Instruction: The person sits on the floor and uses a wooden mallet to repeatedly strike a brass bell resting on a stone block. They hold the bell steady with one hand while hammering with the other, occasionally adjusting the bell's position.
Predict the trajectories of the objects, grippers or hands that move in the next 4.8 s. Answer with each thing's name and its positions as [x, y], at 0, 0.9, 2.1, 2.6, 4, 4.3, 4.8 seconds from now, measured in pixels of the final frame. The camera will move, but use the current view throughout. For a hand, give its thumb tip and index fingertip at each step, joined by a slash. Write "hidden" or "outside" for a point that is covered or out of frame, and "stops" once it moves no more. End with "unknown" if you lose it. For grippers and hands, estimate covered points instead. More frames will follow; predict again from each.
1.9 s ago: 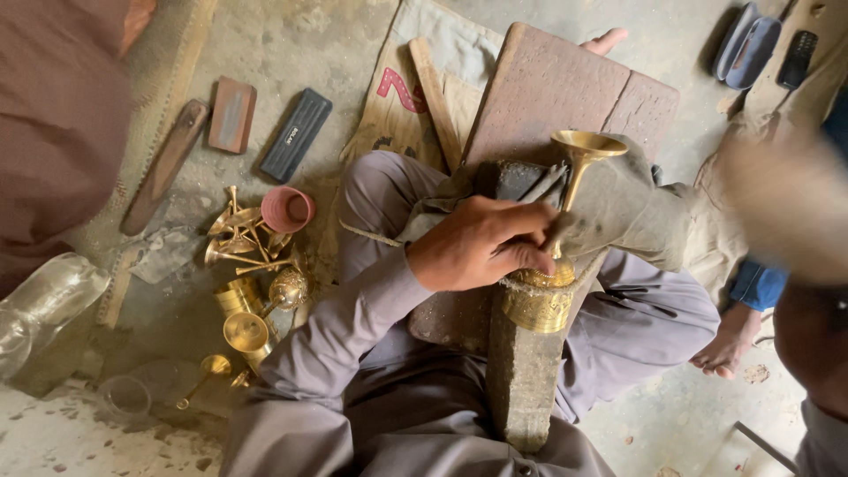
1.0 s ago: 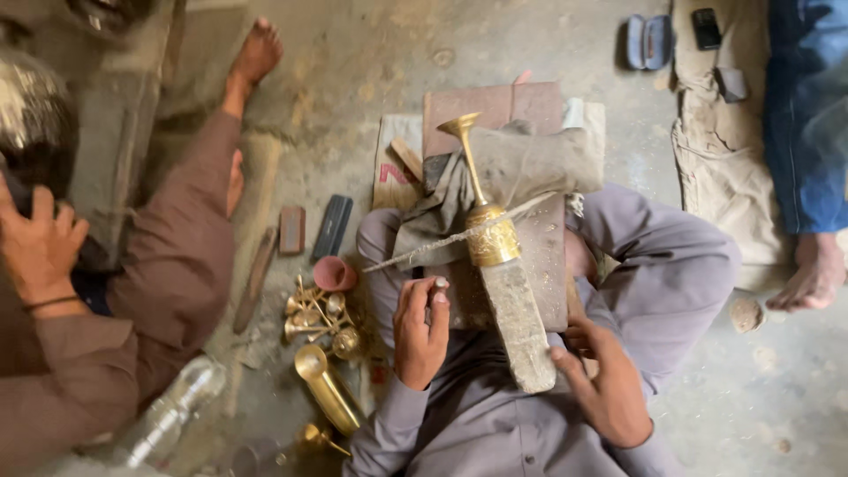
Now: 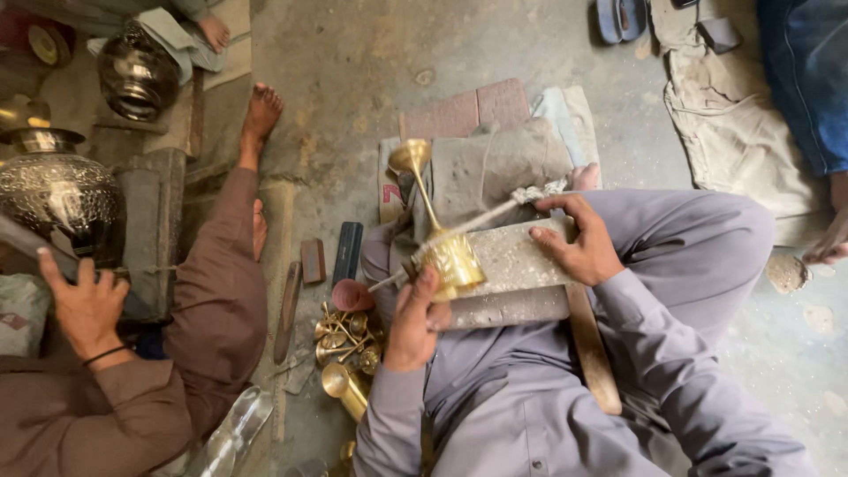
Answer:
engraved brass bell-shaped goblet: [439, 232] [493, 282] [471, 270] [483, 274] [464, 262] [459, 268] [465, 275]
flat wooden mallet stick: [592, 347] [592, 347] [592, 347] [592, 347] [592, 347] [592, 347] [582, 365]
small chisel: [409, 270] [401, 169] hidden hidden [507, 109] [495, 111] [408, 215]
grey cloth rag: [490, 172] [490, 172] [490, 172] [490, 172] [513, 160] [499, 152] [481, 135]
white rope: [484, 217] [484, 217] [519, 206] [504, 203] [493, 216] stops
left hand: [423, 273]/[436, 291] [423, 193]/[409, 164] [457, 270]/[454, 258] [444, 235]/[437, 223] [507, 114]/[502, 108] [491, 111]/[487, 102] [408, 219]/[411, 216]
right hand: [532, 234]/[537, 210] [502, 329]/[521, 269] [454, 326]/[496, 250] [475, 323]/[509, 254] [474, 309]/[469, 289] [471, 322]/[459, 296] [567, 323]/[586, 312]

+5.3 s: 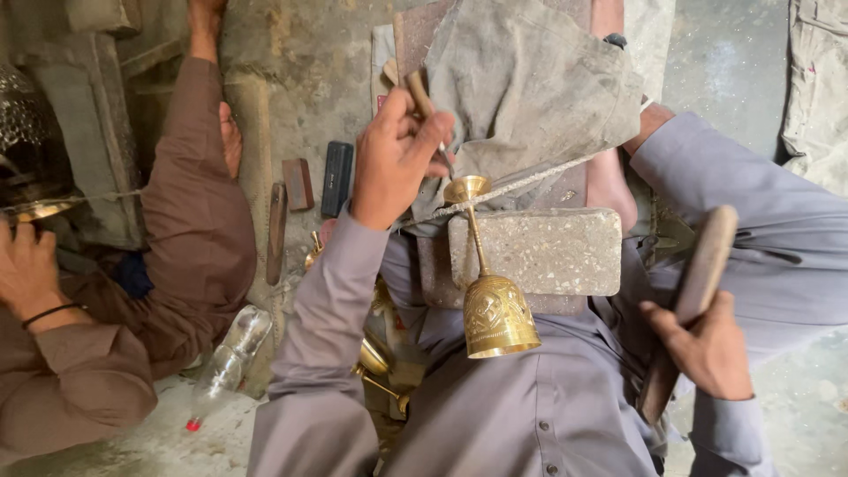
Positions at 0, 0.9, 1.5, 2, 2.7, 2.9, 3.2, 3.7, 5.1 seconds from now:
engraved brass bell-shaped goblet: [486, 276] [486, 276] [486, 276] [486, 276] [486, 276] [486, 276] [486, 276] [486, 276] [506, 286]
flat wooden mallet stick: [689, 307] [658, 221] [622, 164] [671, 204] [663, 219] [653, 256] [679, 225] [683, 164] [591, 307]
small chisel: [428, 113] [512, 154] [472, 158] [490, 168] [519, 178] [483, 176] [462, 163] [510, 162] [413, 174]
left hand: [441, 117]/[431, 123] [499, 182]/[517, 139] [482, 178]/[464, 154] [497, 184]/[495, 150] [492, 196]/[519, 166] [485, 194]/[492, 161] [483, 187]/[466, 151] [500, 190]/[504, 154] [441, 183]/[430, 174]
right hand: [652, 307]/[697, 301] [653, 272]/[683, 229] [644, 196]/[645, 152] [664, 207]/[674, 165] [659, 279]/[695, 230] [667, 286]/[681, 240] [679, 277]/[704, 239] [688, 224]/[708, 184] [561, 364]/[594, 329]

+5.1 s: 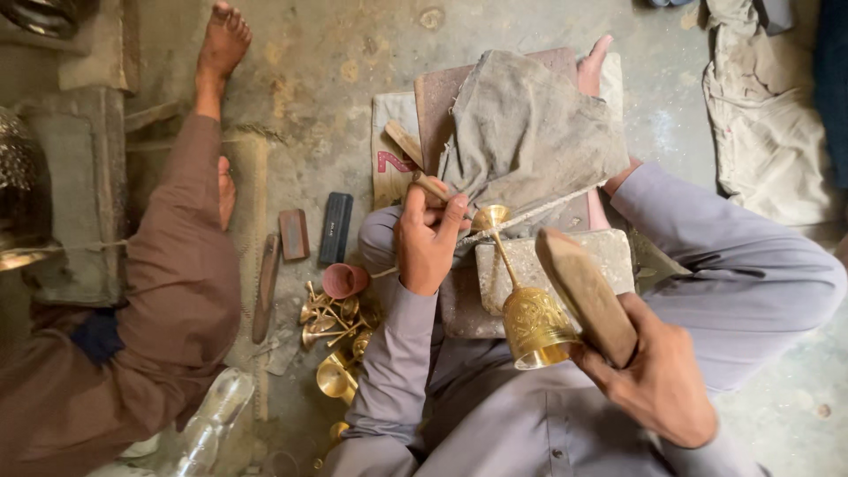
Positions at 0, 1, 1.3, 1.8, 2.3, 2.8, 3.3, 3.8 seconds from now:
flat wooden mallet stick: [594, 305] [664, 251] [639, 239] [666, 217] [552, 158] [634, 155] [655, 212] [676, 209]
small chisel: [435, 191] [539, 190] [541, 193] [462, 177] [479, 175] [497, 172] [540, 188] [516, 176]
left hand: [460, 197]/[448, 192] [529, 214]/[534, 179] [529, 211]/[537, 185] [486, 182]/[471, 174] [487, 201]/[466, 201] [508, 190]/[495, 166] [523, 199]/[540, 178] [521, 205]/[508, 172]
right hand: [575, 353]/[600, 321] [636, 300]/[666, 249] [639, 301]/[666, 242] [657, 285]/[690, 224] [608, 152]/[583, 96] [619, 171]/[643, 134] [676, 260]/[683, 206] [707, 258]/[709, 212]

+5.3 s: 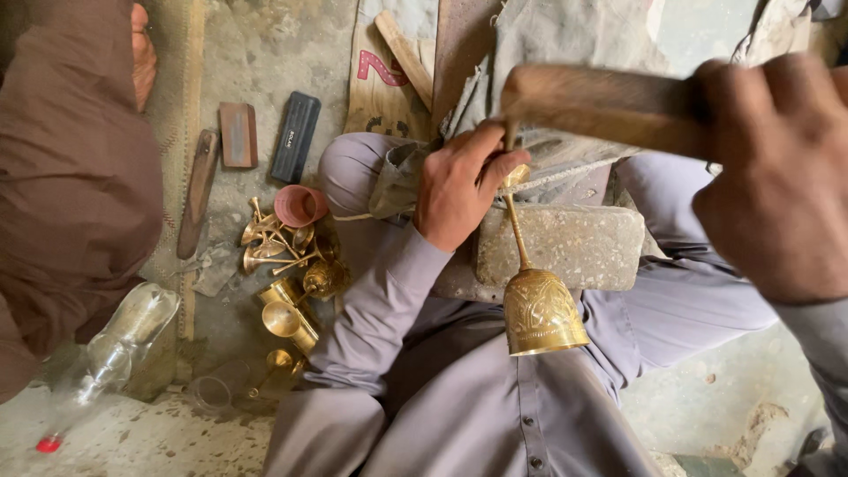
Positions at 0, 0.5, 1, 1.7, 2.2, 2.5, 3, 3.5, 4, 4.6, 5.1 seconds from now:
engraved brass bell-shaped goblet: [527, 269] [527, 269] [527, 269] [527, 269] [527, 269] [527, 269] [527, 269] [530, 261] [552, 266] [524, 251] [524, 251]
flat wooden mallet stick: [649, 113] [732, 178] [689, 224] [797, 124] [572, 118] [559, 136] [706, 201] hidden hidden [602, 315] [604, 218]
small chisel: [510, 138] [579, 161] [560, 166] [541, 147] [473, 156] [462, 165] [431, 172] [517, 143] [495, 134] [463, 120] [507, 121]
left hand: [524, 152]/[506, 137] [550, 164]/[567, 156] [534, 173]/[556, 156] [530, 170]/[541, 137] [492, 170]/[474, 157] [490, 167]/[471, 159] [456, 183]/[442, 183] [512, 164]/[506, 142] [529, 160]/[521, 140] [496, 157]/[467, 125] [535, 133]/[513, 102]
right hand: [725, 140]/[721, 87] [710, 236]/[722, 199] [707, 262]/[721, 213] [729, 214]/[781, 165] [650, 129]/[648, 95] [582, 122]/[606, 89] [710, 260]/[735, 238] [534, 395]/[584, 360] [530, 338]/[560, 301] [555, 278]/[601, 219] [550, 240]/[579, 219]

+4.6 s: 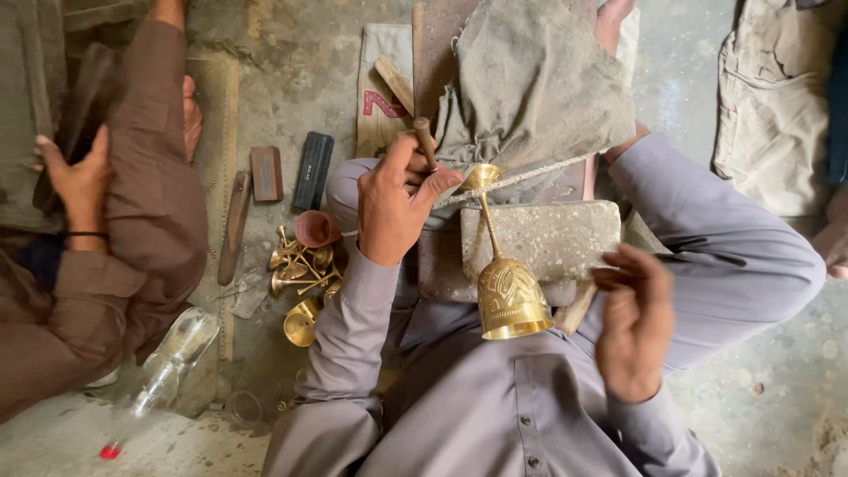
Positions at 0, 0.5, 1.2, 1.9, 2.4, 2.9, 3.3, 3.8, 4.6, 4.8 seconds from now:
flat wooden mallet stick: [575, 307] [605, 228] [655, 278] [624, 250] [665, 230] [631, 126] [647, 129] [661, 222] [640, 214] [637, 164]
small chisel: [425, 143] [459, 139] [545, 141] [550, 164] [509, 116] [488, 135] [520, 130] [524, 126] [531, 158] [524, 150]
left hand: [458, 171]/[432, 147] [484, 145]/[463, 123] [529, 164]/[547, 135] [532, 161]/[538, 161] [524, 142]/[508, 105] [503, 151]/[485, 120] [519, 158]/[513, 122] [525, 155]/[518, 116] [509, 161]/[524, 148] [508, 157]/[519, 138]
right hand: [527, 275]/[564, 217] [552, 253]/[582, 232] [619, 318]/[640, 294] [587, 306]/[629, 257] [628, 295]/[679, 257] [661, 196]/[693, 135] [671, 196]/[685, 149] [652, 283]/[676, 237] [658, 243]/[678, 202] [651, 227]/[671, 180]

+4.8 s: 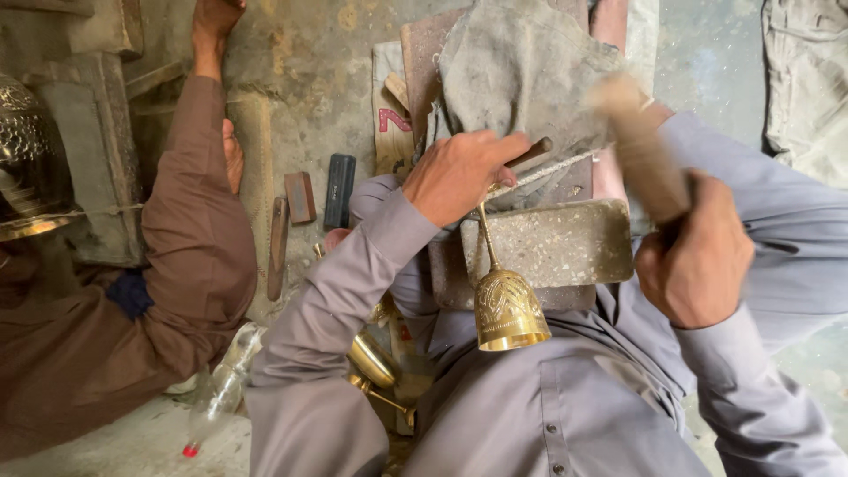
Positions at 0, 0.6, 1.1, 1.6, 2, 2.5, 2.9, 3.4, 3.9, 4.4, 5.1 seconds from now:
flat wooden mallet stick: [649, 159] [575, 119] [599, 104] [696, 149] [664, 221] [663, 221] [743, 234] [781, 240] [746, 220] [655, 161] [537, 116]
small chisel: [527, 155] [465, 153] [478, 142] [542, 150] [558, 168] [556, 165] [462, 187] [388, 125] [516, 136] [538, 147] [457, 161]
left hand: [511, 164]/[520, 143] [489, 166]/[465, 159] [498, 156]/[477, 146] [527, 170]/[535, 144] [535, 166]/[544, 165] [536, 167]/[543, 163] [463, 206]/[452, 181] [401, 132]/[388, 127] [517, 169]/[511, 125] [516, 159]/[526, 137] [470, 171]/[458, 149]
right hand: [672, 225]/[687, 174] [609, 126]/[637, 106] [638, 126]/[672, 90] [674, 227]/[694, 192] [645, 290]/[673, 244] [630, 298]/[664, 248] [672, 296]/[714, 261] [700, 298]/[751, 268] [673, 286]/[720, 245] [697, 229]/[717, 161] [592, 135]/[570, 83]

